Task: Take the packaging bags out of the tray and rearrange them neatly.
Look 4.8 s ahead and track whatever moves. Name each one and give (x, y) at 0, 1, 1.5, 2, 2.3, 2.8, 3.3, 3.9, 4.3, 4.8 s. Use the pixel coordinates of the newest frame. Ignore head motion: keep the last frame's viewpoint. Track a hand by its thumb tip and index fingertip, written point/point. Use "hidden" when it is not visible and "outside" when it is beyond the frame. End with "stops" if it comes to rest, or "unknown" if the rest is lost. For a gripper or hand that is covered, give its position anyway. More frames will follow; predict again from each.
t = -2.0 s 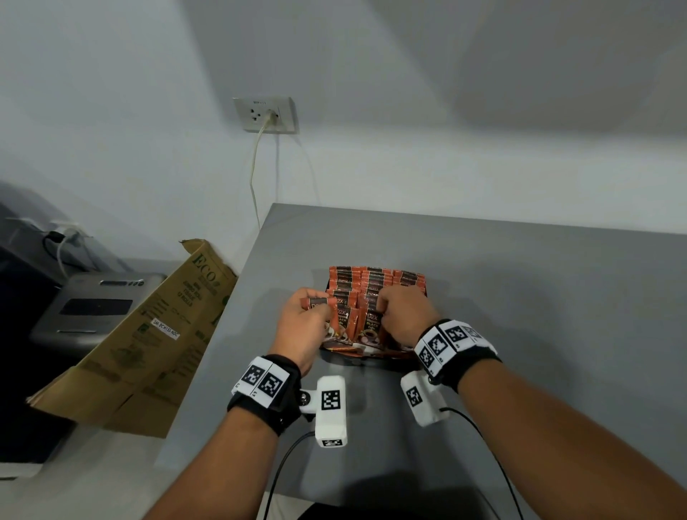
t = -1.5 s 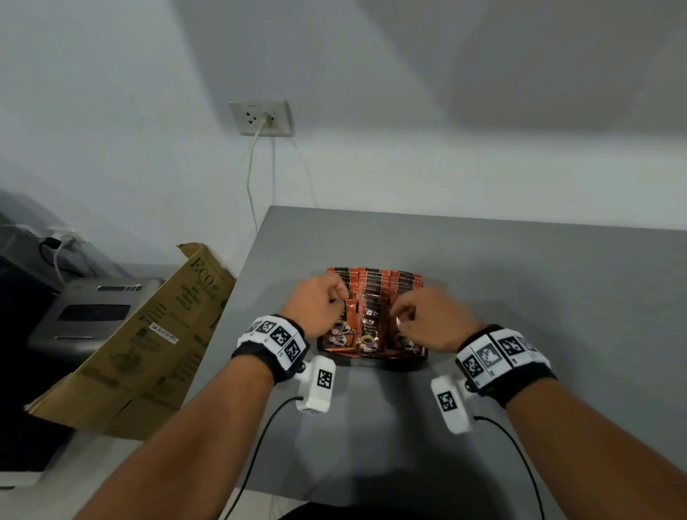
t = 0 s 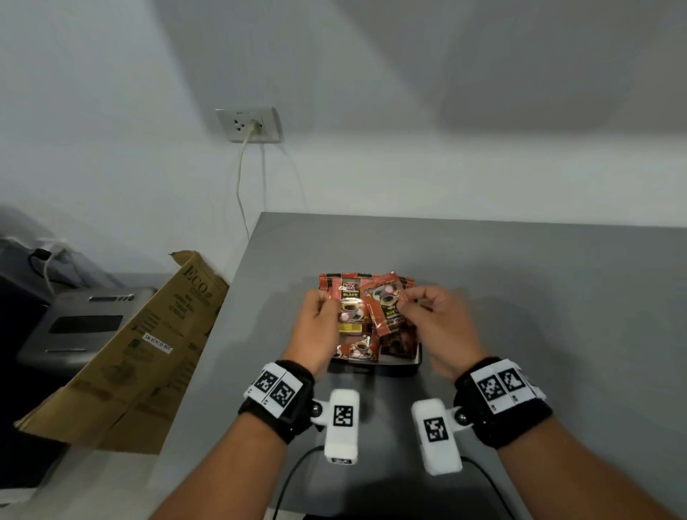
bunch of orange coffee sachets: (367, 306) (359, 307) (353, 302) (353, 296) (356, 306) (368, 311) (370, 311) (370, 311) (368, 308) (370, 303)
left hand: (337, 302)/(340, 304) (372, 304)/(370, 285) (370, 309)/(364, 275) (377, 320)/(355, 278) (375, 325)/(370, 292) (366, 310)/(362, 288) (366, 302)/(367, 289) (355, 318)/(360, 284) (375, 320)/(358, 286) (369, 322)/(354, 289)
right hand: (399, 303)/(395, 304) (360, 313)/(372, 283) (350, 329)/(361, 277) (383, 312)/(385, 307) (381, 299)/(379, 273) (398, 310)/(390, 292) (393, 300)/(380, 291) (400, 300)/(403, 278) (385, 311)/(378, 293) (405, 294)/(396, 287)

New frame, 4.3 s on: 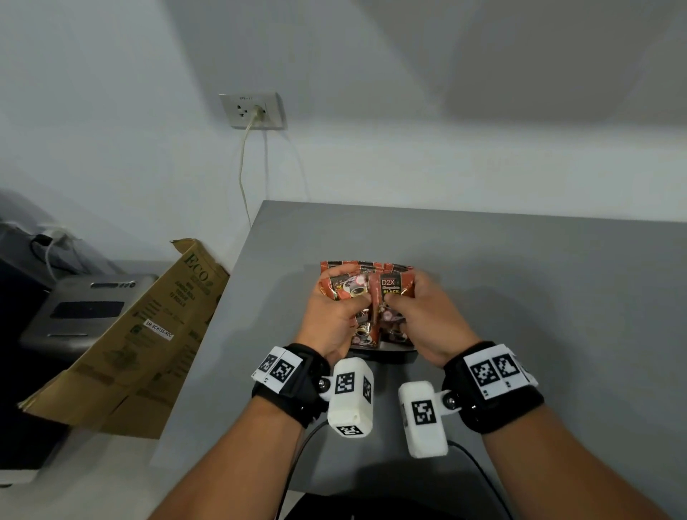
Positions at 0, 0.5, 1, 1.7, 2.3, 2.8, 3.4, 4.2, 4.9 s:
bunch of orange coffee sachets: (369, 294) (371, 289) (371, 296) (370, 299) (361, 304) (360, 315) (334, 310) (349, 313) (334, 310)
left hand: (376, 305)/(360, 272) (369, 307)/(355, 275) (367, 298)/(365, 282) (359, 308)/(347, 285) (374, 308)/(379, 286) (371, 314)/(377, 284) (341, 293)/(332, 271) (364, 328)/(351, 291) (337, 311)/(336, 287)
right hand: (386, 297)/(379, 279) (406, 280)/(397, 273) (396, 288)/(387, 276) (405, 300)/(392, 283) (357, 331)/(365, 256) (351, 350)/(336, 283) (406, 288)/(403, 285) (400, 303)/(398, 292) (405, 320)/(396, 313)

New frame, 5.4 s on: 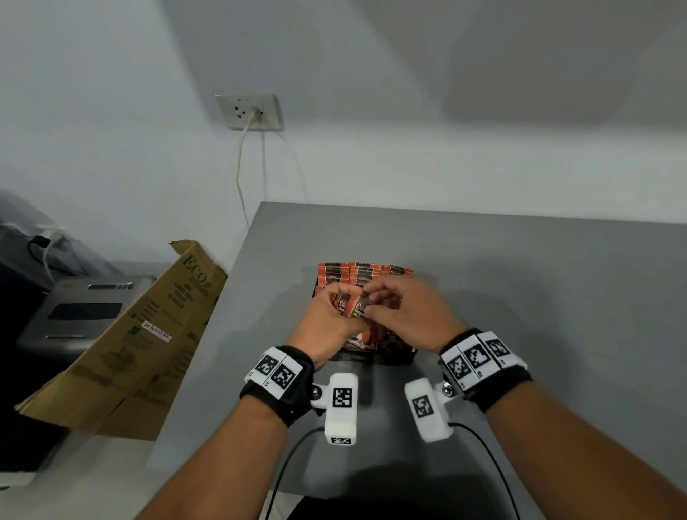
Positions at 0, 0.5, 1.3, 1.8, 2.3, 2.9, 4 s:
bunch of orange coffee sachets: (350, 307) (317, 313) (340, 304) (331, 323) hidden hidden hidden
left hand: (367, 330)/(359, 297) (311, 306)/(312, 286) (325, 303)/(334, 294) (328, 320)/(338, 316) (334, 324)/(346, 304) (342, 332)/(352, 312) (361, 310)/(352, 275)
right hand: (368, 309)/(363, 297) (375, 321)/(355, 322) (372, 294)/(368, 287) (406, 302)/(396, 298) (398, 323)/(394, 315) (372, 340)/(377, 310) (368, 314)/(388, 281)

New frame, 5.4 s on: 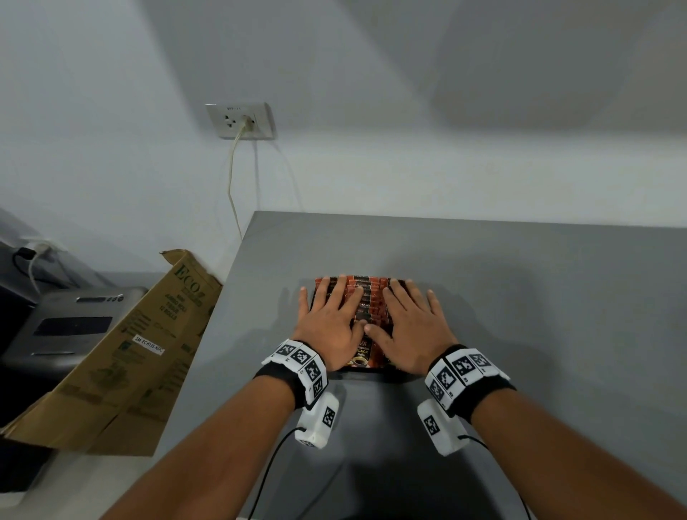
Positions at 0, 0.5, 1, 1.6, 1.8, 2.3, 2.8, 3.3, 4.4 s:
black tray of coffee sachets: (363, 326) (363, 326) (363, 326) (363, 326) (363, 326) (363, 326) (363, 326) (363, 326) (378, 312)
left hand: (364, 318)/(358, 285) (364, 332)/(364, 300) (367, 351)/(364, 316) (359, 360)/(362, 332) (352, 351)/(361, 328) (344, 343)/(349, 319) (335, 333)/(334, 307) (316, 337)/(321, 316) (326, 324)/(333, 316)
right hand: (367, 320)/(385, 285) (370, 338)/(389, 300) (370, 359)/(390, 315) (400, 357)/(397, 343) (401, 351)/(398, 349) (395, 354)/(392, 336) (393, 336)/(392, 317) (409, 337)/(407, 323) (434, 330)/(431, 321)

